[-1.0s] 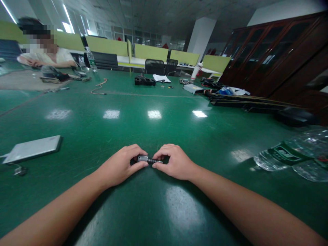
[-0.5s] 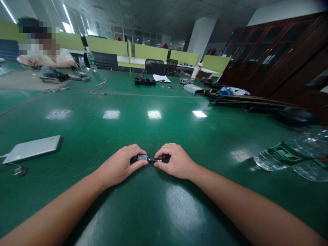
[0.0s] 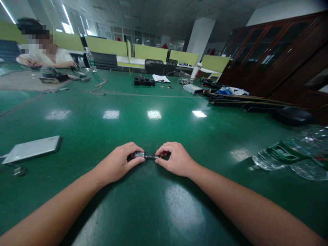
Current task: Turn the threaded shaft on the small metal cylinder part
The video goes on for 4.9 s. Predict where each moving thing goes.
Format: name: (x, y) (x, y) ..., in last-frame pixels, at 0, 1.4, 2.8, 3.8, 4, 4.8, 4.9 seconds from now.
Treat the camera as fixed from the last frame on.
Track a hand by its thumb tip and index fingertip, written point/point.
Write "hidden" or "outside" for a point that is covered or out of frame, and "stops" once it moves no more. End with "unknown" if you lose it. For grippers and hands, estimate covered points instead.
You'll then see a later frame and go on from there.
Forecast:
metal cylinder with threaded shaft: (142, 156) (141, 158) (143, 159) (146, 162) (146, 162) (145, 160) (145, 159)
small black coil spring: (157, 157) (153, 159) hidden (153, 163) stops
left hand: (145, 159)/(145, 156) (143, 164)/(143, 157) (145, 165)/(145, 158) (147, 168)/(150, 160) (148, 168)/(150, 160) (147, 166)/(148, 159) (147, 166)/(148, 158)

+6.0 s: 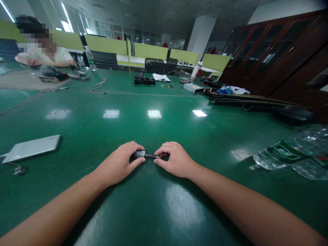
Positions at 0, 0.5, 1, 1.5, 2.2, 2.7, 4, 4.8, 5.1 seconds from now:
small black coil spring: (157, 157) (161, 152) (157, 154) (156, 155) (152, 158) (152, 159) (154, 160) (158, 157) (164, 151)
right hand: (155, 161)/(154, 159) (158, 155)/(157, 153) (156, 158)/(154, 153) (155, 158)/(153, 156) (153, 161)/(151, 158) (153, 163)/(151, 159) (154, 164)/(152, 161) (155, 161)/(156, 159) (161, 155)/(161, 154)

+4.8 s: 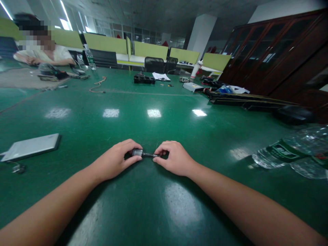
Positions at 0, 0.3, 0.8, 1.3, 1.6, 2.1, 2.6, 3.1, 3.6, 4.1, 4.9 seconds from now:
small black coil spring: (157, 156) (163, 150) (159, 154) (153, 156) (151, 157) (150, 157) (151, 159) (152, 159) (152, 159) (152, 159) (160, 152)
left hand: (141, 158)/(142, 153) (141, 155)/(141, 150) (142, 157)/(142, 151) (142, 157)/(142, 153) (143, 160)/(143, 154) (143, 161)/(144, 156) (145, 164)/(146, 157) (146, 163)/(147, 157) (146, 163)/(146, 157) (145, 162)/(146, 157) (140, 155)/(140, 152)
right hand: (154, 159)/(155, 157) (160, 153)/(160, 153) (157, 157)/(156, 155) (156, 160)/(152, 156) (154, 160)/(150, 157) (153, 160)/(150, 158) (151, 164)/(148, 159) (151, 164)/(148, 160) (152, 163)/(149, 160) (152, 163)/(152, 160) (159, 155)/(157, 153)

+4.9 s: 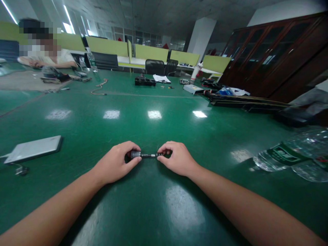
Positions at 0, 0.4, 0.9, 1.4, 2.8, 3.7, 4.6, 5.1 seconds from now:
metal cylinder with threaded shaft: (139, 154) (139, 155) (140, 156) (142, 159) (142, 160) (143, 164) (144, 165) (140, 162)
small black coil spring: (160, 154) (159, 156) (154, 158) (151, 159) (151, 161) (151, 164) (152, 166) (155, 163)
left hand: (140, 158)/(141, 155) (141, 158)/(141, 154) (142, 160)/(143, 156) (143, 164)/(143, 158) (142, 165)/(144, 159) (143, 170)/(145, 162) (144, 170)/(144, 163) (141, 167)/(141, 162)
right hand: (159, 158)/(158, 156) (158, 159)/(157, 157) (155, 161)/(153, 158) (154, 162)/(152, 159) (170, 139)/(164, 129) (151, 169)/(148, 165) (152, 171)/(150, 168) (156, 167)/(153, 166)

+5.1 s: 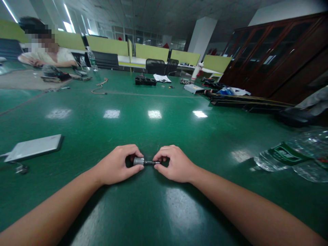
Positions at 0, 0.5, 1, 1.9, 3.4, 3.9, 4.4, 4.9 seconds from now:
small black coil spring: (156, 163) (161, 157) (158, 159) (152, 162) (153, 163) (153, 164) (153, 162) (159, 159)
right hand: (157, 166)/(154, 165) (161, 160)/(159, 159) (157, 162)/(155, 160) (152, 167)/(149, 162) (154, 167)/(151, 165) (155, 168)/(152, 166) (154, 167)/(153, 163) (158, 162)/(157, 161)

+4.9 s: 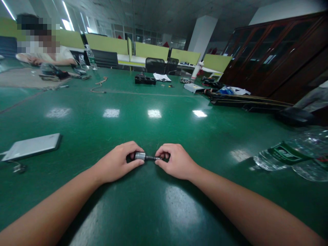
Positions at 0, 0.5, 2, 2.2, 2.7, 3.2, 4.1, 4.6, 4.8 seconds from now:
small black coil spring: (158, 159) (162, 156) (151, 161) (152, 161) (153, 161) (155, 160) (162, 152) (158, 156) (154, 156)
left hand: (144, 161)/(145, 157) (141, 157)/(142, 153) (145, 163)/(146, 157) (145, 163)/(146, 157) (145, 164)/(146, 158) (144, 164)/(145, 158) (141, 156)/(139, 154) (142, 158)/(141, 154) (144, 159)/(143, 155)
right hand: (158, 161)/(156, 160) (162, 158)/(160, 157) (152, 166)/(149, 162) (153, 165)/(149, 161) (156, 165)/(151, 162) (155, 164)/(153, 162) (162, 155)/(159, 153) (158, 158)/(154, 155) (156, 158)/(152, 152)

